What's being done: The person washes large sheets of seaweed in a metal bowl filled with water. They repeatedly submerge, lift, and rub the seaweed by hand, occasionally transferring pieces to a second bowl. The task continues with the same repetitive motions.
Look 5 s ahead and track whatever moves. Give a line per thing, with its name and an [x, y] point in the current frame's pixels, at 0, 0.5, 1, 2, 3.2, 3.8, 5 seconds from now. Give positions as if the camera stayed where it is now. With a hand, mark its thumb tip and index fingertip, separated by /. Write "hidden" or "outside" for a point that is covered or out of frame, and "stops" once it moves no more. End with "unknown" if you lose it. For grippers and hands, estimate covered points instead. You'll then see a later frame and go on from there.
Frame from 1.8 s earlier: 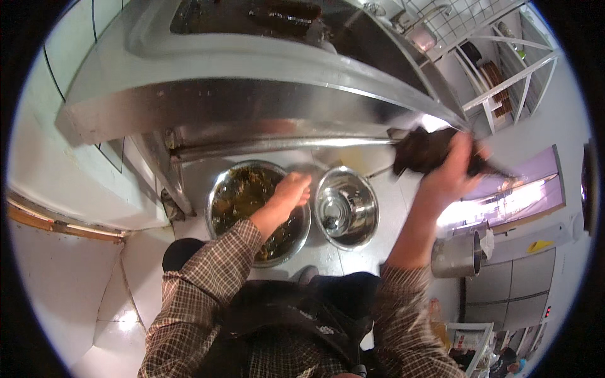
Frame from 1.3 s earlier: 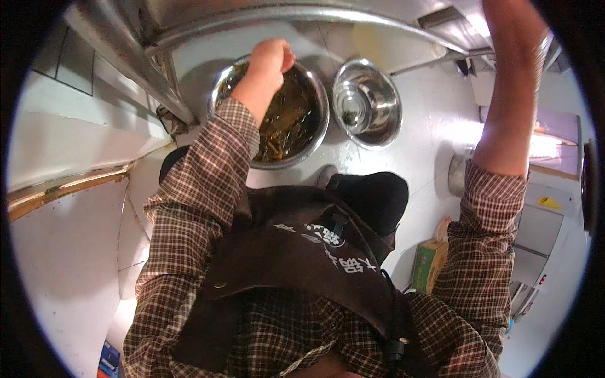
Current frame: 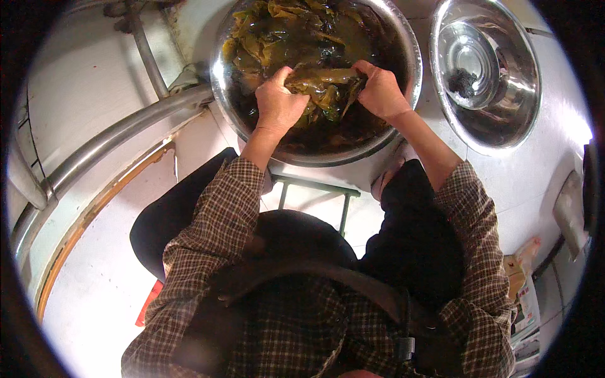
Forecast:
large brown-green seaweed sheet: [324, 83] [301, 96] [331, 78] [329, 23] [318, 64] [304, 56] [290, 67]
left hand: [304, 92]/[294, 72] [265, 100]/[261, 86] [319, 111]/[309, 63] [277, 43]/[275, 19] [281, 63]/[286, 49] [269, 59]/[264, 40] [246, 69]/[248, 44]
right hand: [357, 86]/[349, 69] [327, 127]/[311, 106] [343, 89]/[354, 64] [362, 45]/[363, 3] [352, 82]/[352, 67] [371, 46]/[368, 37] [347, 89]/[351, 74]

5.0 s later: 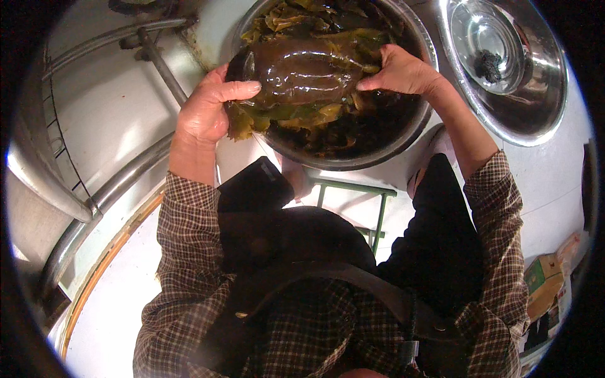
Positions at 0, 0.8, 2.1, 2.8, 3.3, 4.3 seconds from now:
large brown-green seaweed sheet: [302, 76] [289, 71] [341, 89] [324, 73] [334, 69] [339, 64]
left hand: [256, 87]/[257, 60] [233, 69]/[234, 51] [329, 94]/[324, 75] [234, 64]/[266, 54] [321, 96]/[317, 82] [285, 69]/[280, 70]
right hand: [365, 89]/[369, 73] [358, 77]/[357, 60] [364, 90]/[362, 86] [370, 60]/[361, 57] [365, 76]/[359, 72] [383, 54]/[375, 32]

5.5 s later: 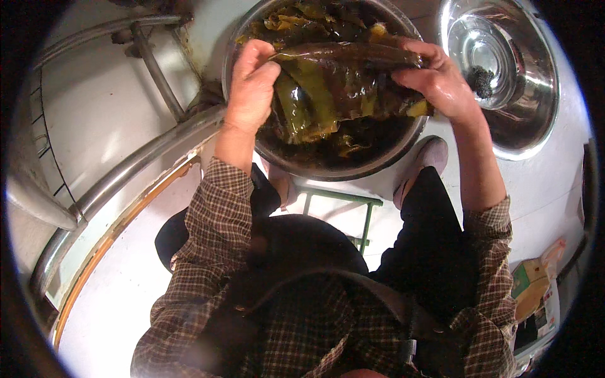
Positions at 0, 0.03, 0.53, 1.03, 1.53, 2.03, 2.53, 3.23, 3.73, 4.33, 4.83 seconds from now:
large brown-green seaweed sheet: [336, 83] [338, 82] [335, 85] [315, 80] [320, 89] [329, 100] [335, 98] [331, 95] [331, 79] [324, 78] [324, 79]
left hand: [276, 67]/[273, 56] [281, 65]/[279, 53] [328, 91]/[312, 64] [314, 71]/[322, 62] [295, 74]/[311, 74] [311, 64]/[325, 63] [337, 115]/[337, 82] [304, 77]/[301, 72] [308, 50]/[302, 45] [277, 55]/[289, 51] [286, 46]/[295, 51]
right hand: [391, 73]/[377, 55] [392, 72]/[377, 55] [352, 77]/[348, 67] [305, 97]/[318, 94] [286, 102]/[306, 107] [321, 53]/[333, 66] [351, 111]/[345, 81] [363, 94]/[368, 91] [365, 56]/[366, 45] [366, 77]/[358, 58] [360, 63]/[365, 47]

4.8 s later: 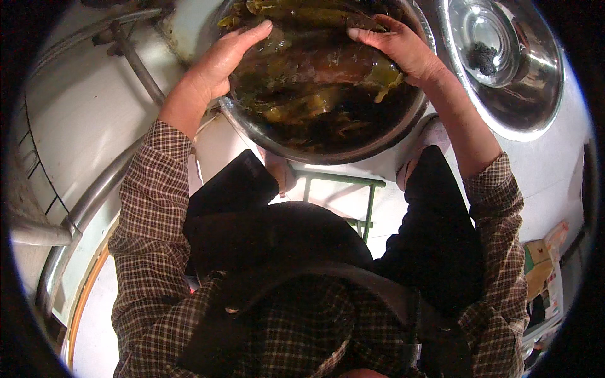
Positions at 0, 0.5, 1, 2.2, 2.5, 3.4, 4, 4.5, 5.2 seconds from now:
large brown-green seaweed sheet: [317, 57] [325, 77] [321, 65] [316, 68] [307, 46] [329, 73] [253, 147] [220, 195] [304, 180]
left hand: [271, 24]/[282, 29] [309, 100]/[307, 59] [303, 86]/[292, 50] [272, 70]/[287, 53] [246, 40]/[246, 38] [301, 83]/[304, 55] [200, 53]/outside [210, 168]/[210, 46] [351, 214]/[172, 0]
right hand: [355, 38]/[359, 21] [356, 90]/[338, 57] [337, 55]/[337, 46] [348, 72]/[350, 69] [370, 31]/[372, 24] [348, 69]/[350, 60] [166, 222]/[155, 79] [188, 227]/[144, 149] [349, 257]/outside

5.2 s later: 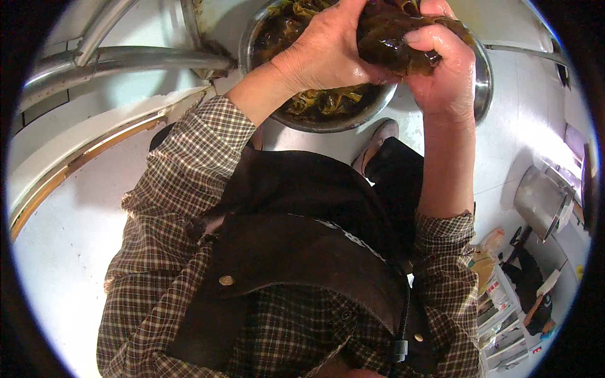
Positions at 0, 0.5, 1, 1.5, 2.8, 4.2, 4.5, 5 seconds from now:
large brown-green seaweed sheet: [402, 40] [423, 51] [399, 36] [337, 10] [366, 45] [364, 57] [372, 47] hidden
left hand: [397, 71]/outside [372, 58]/[381, 31] [309, 33]/[315, 20] outside outside outside outside outside
right hand: [424, 36]/[415, 3] [487, 76]/[461, 1] [471, 54]/[456, 15] [401, 17]/[381, 25] outside/[372, 3] outside/[374, 10] outside outside

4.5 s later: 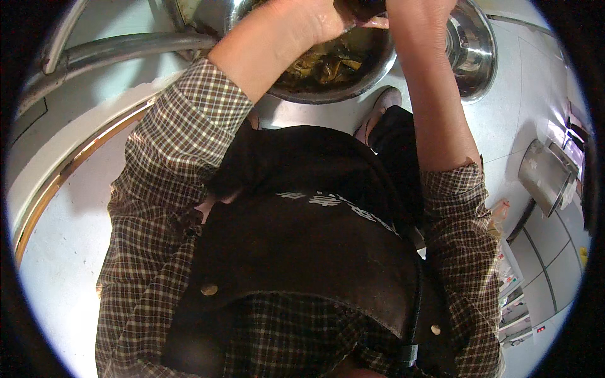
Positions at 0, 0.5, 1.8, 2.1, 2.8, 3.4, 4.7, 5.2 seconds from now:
pile of wet seaweed: [323, 64] [323, 64] [323, 64] [323, 64] [323, 64] [311, 20] [300, 30] [302, 28]
left hand: outside outside outside outside outside [318, 54]/[301, 23] [300, 70]/[305, 57] [294, 25]/[290, 21]

